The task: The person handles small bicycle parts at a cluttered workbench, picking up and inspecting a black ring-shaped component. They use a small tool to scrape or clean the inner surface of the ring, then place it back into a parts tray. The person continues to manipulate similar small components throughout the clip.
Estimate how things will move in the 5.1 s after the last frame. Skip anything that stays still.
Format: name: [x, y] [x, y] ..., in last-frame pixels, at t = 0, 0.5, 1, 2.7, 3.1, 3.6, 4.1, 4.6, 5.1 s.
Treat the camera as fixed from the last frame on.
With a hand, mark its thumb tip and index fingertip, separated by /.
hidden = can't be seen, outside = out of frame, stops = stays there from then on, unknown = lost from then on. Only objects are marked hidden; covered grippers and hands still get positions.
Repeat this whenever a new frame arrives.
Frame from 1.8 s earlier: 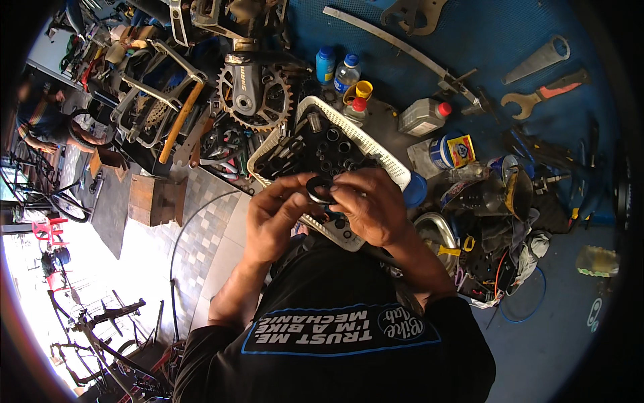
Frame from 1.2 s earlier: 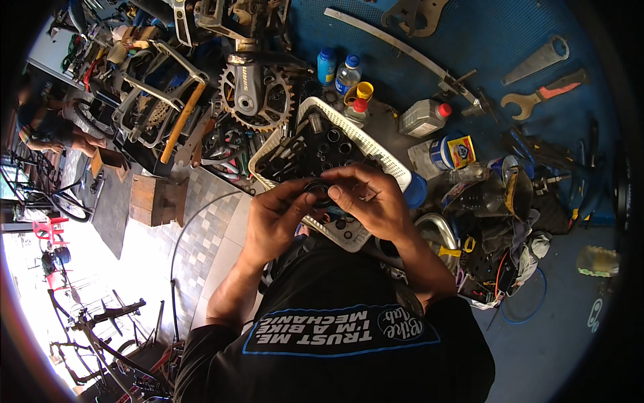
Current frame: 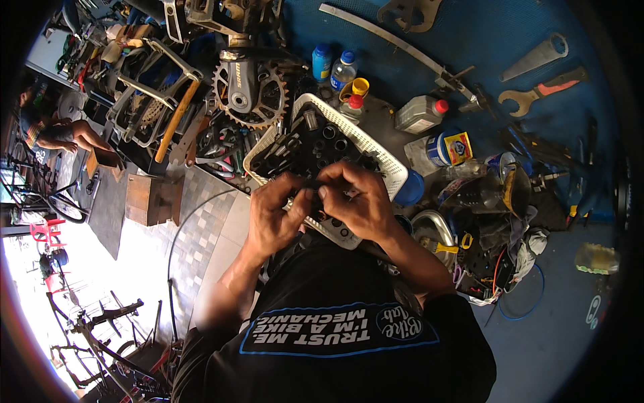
black ring-shaped bearing: [313, 190] [306, 179] [295, 206] [299, 193] [291, 201] [299, 221] [349, 260] [331, 270] [313, 266]
left hand: [309, 193]/[308, 188] [298, 186]/[306, 183] [288, 209]/[291, 201] [286, 200]/[293, 188] [279, 203]/[286, 198] [292, 214]/[296, 215] [346, 255]/[344, 255] [328, 266]/[327, 266] [308, 263]/[309, 263]
right hand: [320, 192]/[321, 183] [322, 178]/[320, 173] [303, 208]/[303, 199] [309, 194]/[309, 191] [298, 202]/[298, 200] [352, 238]/[356, 222] [466, 267]/[469, 259] [510, 234]/[513, 225] [540, 184]/[546, 176]

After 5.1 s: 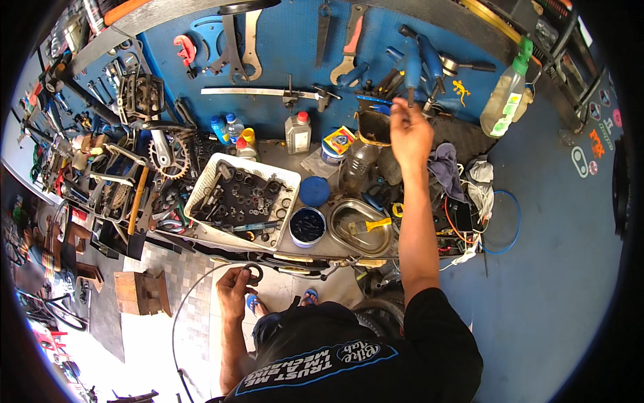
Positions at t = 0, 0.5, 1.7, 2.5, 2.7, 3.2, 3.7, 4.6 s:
black ring-shaped bearing: [253, 273] [232, 269] [221, 246] [221, 242] stops
blue T-handle hex wrench: [413, 73] [425, 67] [208, 245] [212, 241] stops
left hand: [246, 270]/[250, 272] [222, 267]/[226, 266] [217, 239]/[220, 243] [219, 240]/[217, 244] [217, 240]/[214, 244] [218, 237]/[217, 234] stops
right hand: [392, 108]/[395, 99] [390, 73]/[398, 78] [244, 261]/[244, 251] [239, 254]/[240, 250] stops

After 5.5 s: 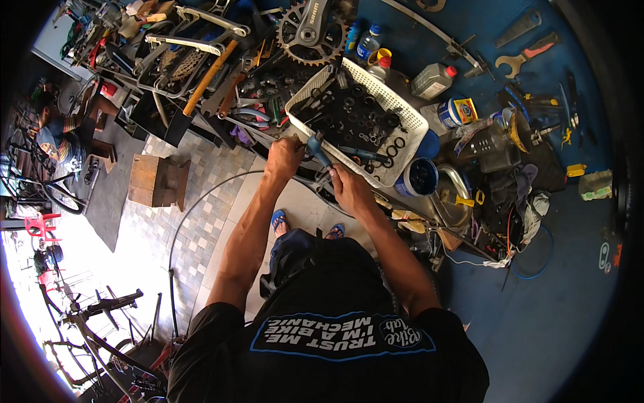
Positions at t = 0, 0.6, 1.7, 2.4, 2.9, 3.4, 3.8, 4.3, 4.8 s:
blue T-handle hex wrench: [318, 151] [318, 152] [319, 142] [329, 146] [330, 145] [312, 149] [312, 149] [311, 143] [315, 147]
right hand: [332, 173]/[334, 172] [333, 174]/[334, 171] [334, 171]/[336, 161] [341, 175]/[344, 166] [344, 173]/[344, 165] [327, 172]/[330, 165] [327, 173]/[329, 166] [327, 168]/[330, 159] [329, 171]/[332, 164]

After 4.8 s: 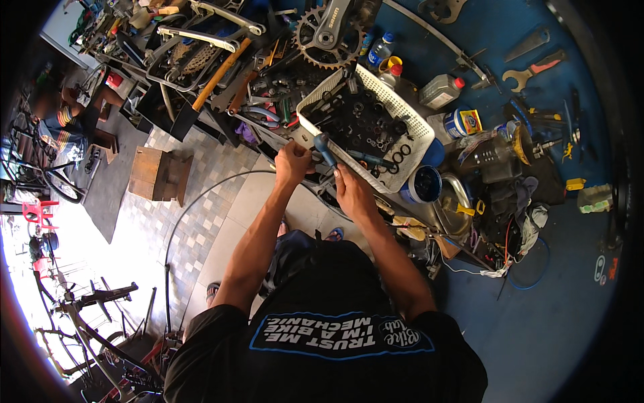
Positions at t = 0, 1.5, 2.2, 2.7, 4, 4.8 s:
black ring-shaped bearing: [315, 157] [302, 158] [347, 169] [383, 168] [372, 121] [374, 149]
blue T-handle hex wrench: [324, 148] [375, 149] [487, 196] [468, 174] [483, 167] [483, 167]
left hand: [311, 148]/[306, 153] [304, 155]/[305, 157] [350, 165]/[349, 162] [375, 167]/[374, 165] [352, 122]/[362, 117] [372, 153]/[376, 147]
right hand: [337, 173]/[339, 166] [383, 182]/[384, 174] [488, 214]/[491, 210] [477, 199]/[480, 192] [370, 139]/[382, 104] [387, 130]/[368, 153]

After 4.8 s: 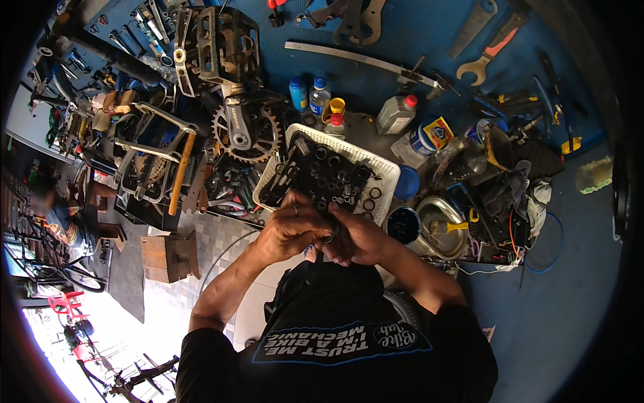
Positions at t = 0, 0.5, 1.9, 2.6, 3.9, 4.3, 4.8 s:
black ring-shaped bearing: [325, 231] [303, 224] [306, 230] [316, 238] [330, 215] [291, 213] [299, 207]
left hand: [325, 235]/[325, 230] [308, 224]/[310, 218] [303, 231]/[306, 225] [313, 233]/[316, 231] [315, 217]/[323, 209] [285, 212]/[290, 210] [290, 209]/[296, 204]
right hand: [333, 206]/[321, 234] [313, 223]/[309, 217] [303, 247]/[304, 226] [314, 238]/[315, 223] [337, 230]/[337, 189] [353, 190]/[357, 184] [345, 187]/[351, 187]

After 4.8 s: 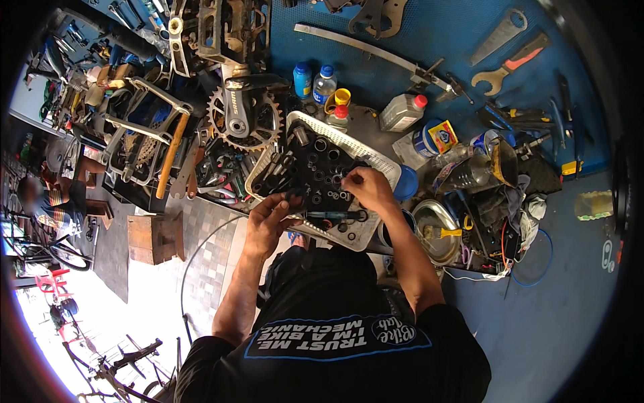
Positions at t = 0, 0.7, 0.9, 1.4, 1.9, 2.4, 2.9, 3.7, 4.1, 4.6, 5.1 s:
black ring-shaped bearing: [294, 200] [310, 195] [309, 196] [311, 201] [311, 203] [311, 204] [306, 199] [305, 191] [309, 192] [310, 193] [312, 196]
left hand: [285, 202]/[291, 197] [295, 201]/[303, 188] [295, 203]/[303, 189] [294, 206]/[305, 192] [294, 207]/[306, 192] [298, 209]/[304, 192] [294, 199]/[301, 187] [293, 197]/[297, 178] [299, 207]/[298, 180] [298, 205]/[297, 184] [298, 200]/[304, 190]
right hand: [343, 183]/[349, 183] [324, 195]/[329, 197] [323, 196]/[330, 200] [322, 202]/[333, 203] [322, 205]/[328, 203] [321, 204]/[330, 204] [317, 198]/[320, 197] [319, 202]/[320, 185] [321, 202]/[324, 185] [322, 205]/[326, 189] [321, 205]/[323, 184]

